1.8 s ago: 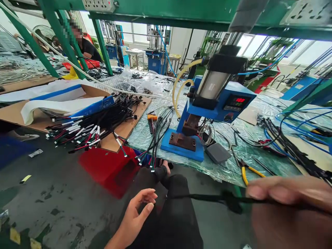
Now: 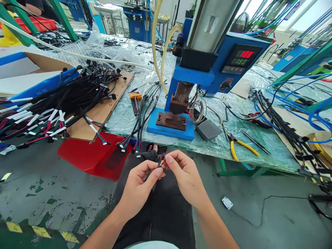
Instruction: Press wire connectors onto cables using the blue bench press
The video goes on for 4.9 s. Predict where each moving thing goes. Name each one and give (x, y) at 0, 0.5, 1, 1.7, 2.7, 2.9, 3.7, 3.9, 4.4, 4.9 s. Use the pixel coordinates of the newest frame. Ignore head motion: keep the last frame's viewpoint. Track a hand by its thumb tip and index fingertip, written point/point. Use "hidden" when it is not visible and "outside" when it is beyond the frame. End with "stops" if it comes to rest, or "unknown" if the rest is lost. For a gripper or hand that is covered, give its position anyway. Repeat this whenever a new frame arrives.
black cable harness with colored wires and connector: (161, 162) (157, 159) (160, 160) (160, 161) (158, 161) (161, 166) (160, 165) (161, 165) (159, 167) (161, 171)
left hand: (163, 168)/(163, 169) (161, 163)/(160, 170) (162, 164)/(162, 168) (161, 165)/(161, 168) (162, 166)/(161, 166) (168, 172)/(167, 174) (164, 170)/(164, 167) (163, 166)/(164, 171) (164, 168)/(165, 169) (168, 172)/(167, 172)
right hand: (167, 156)/(165, 163) (168, 156)/(161, 162) (168, 158)/(165, 164) (169, 158)/(166, 163) (175, 160)/(172, 150) (171, 156)/(168, 141) (163, 154)/(159, 148) (166, 156)/(160, 150) (167, 164)/(157, 160) (166, 163)/(164, 166)

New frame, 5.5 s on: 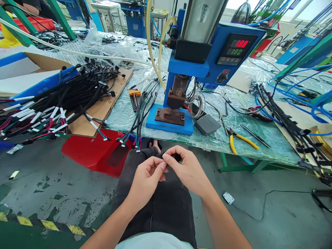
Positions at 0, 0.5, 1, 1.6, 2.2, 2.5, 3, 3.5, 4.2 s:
black cable harness with colored wires and connector: (163, 164) (165, 164) (167, 156) (172, 124) (171, 122) stops
left hand: (166, 161)/(167, 168) (165, 157)/(165, 163) (170, 156)/(172, 158) (178, 116)/(175, 121) (178, 113)/(174, 118) (178, 113)/(175, 118) (172, 115)/(173, 120) stops
right hand: (165, 155)/(165, 159) (169, 160)/(169, 165) (172, 151)/(170, 154) (180, 118)/(177, 120) (180, 119)/(172, 112) (179, 119)/(173, 112) (178, 121)/(172, 113) stops

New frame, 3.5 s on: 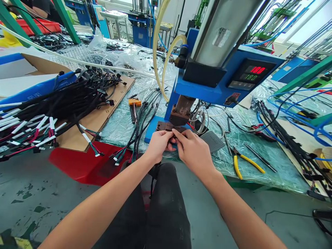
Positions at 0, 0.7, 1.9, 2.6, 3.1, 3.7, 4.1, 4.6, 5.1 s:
black cable harness with colored wires and connector: (170, 140) (171, 140) (172, 140) (173, 136) (175, 136) (174, 136) (174, 136) (175, 137) (177, 156)
left hand: (174, 132)/(174, 138) (175, 132)/(172, 139) (177, 130)/(173, 137) (176, 131)/(173, 138) (176, 132)/(174, 137) (176, 132)/(174, 137) (176, 132)/(174, 138) (177, 131)/(174, 136) (178, 150)/(176, 161)
right hand: (179, 140)/(173, 129) (179, 139)/(173, 129) (181, 141)/(175, 129) (214, 147)/(215, 139) stops

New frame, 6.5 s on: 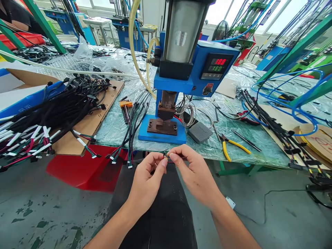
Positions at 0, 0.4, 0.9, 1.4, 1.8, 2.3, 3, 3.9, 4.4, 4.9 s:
black cable harness with colored wires and connector: (165, 158) (165, 157) (165, 154) (161, 145) (163, 138) (164, 136) stops
left hand: (166, 159)/(166, 162) (167, 160)/(167, 157) (166, 157)/(166, 159) (164, 136)/(162, 142) (167, 126)/(165, 130) (168, 124)/(166, 130) (166, 125)/(164, 127) stops
right hand: (173, 153)/(168, 159) (172, 152)/(169, 157) (169, 147)/(171, 157) (168, 137)/(166, 138) (171, 134)/(163, 126) stops

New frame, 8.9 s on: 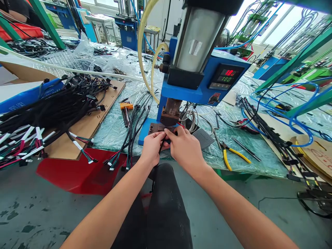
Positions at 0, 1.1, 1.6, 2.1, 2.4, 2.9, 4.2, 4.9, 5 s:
right hand: (173, 140)/(166, 130) (174, 140)/(165, 129) (174, 139)/(166, 129) (175, 138)/(169, 127) (182, 140)/(180, 127) (202, 142)/(204, 135) (172, 140)/(166, 130) (192, 143)/(187, 134) (185, 144)/(180, 134)

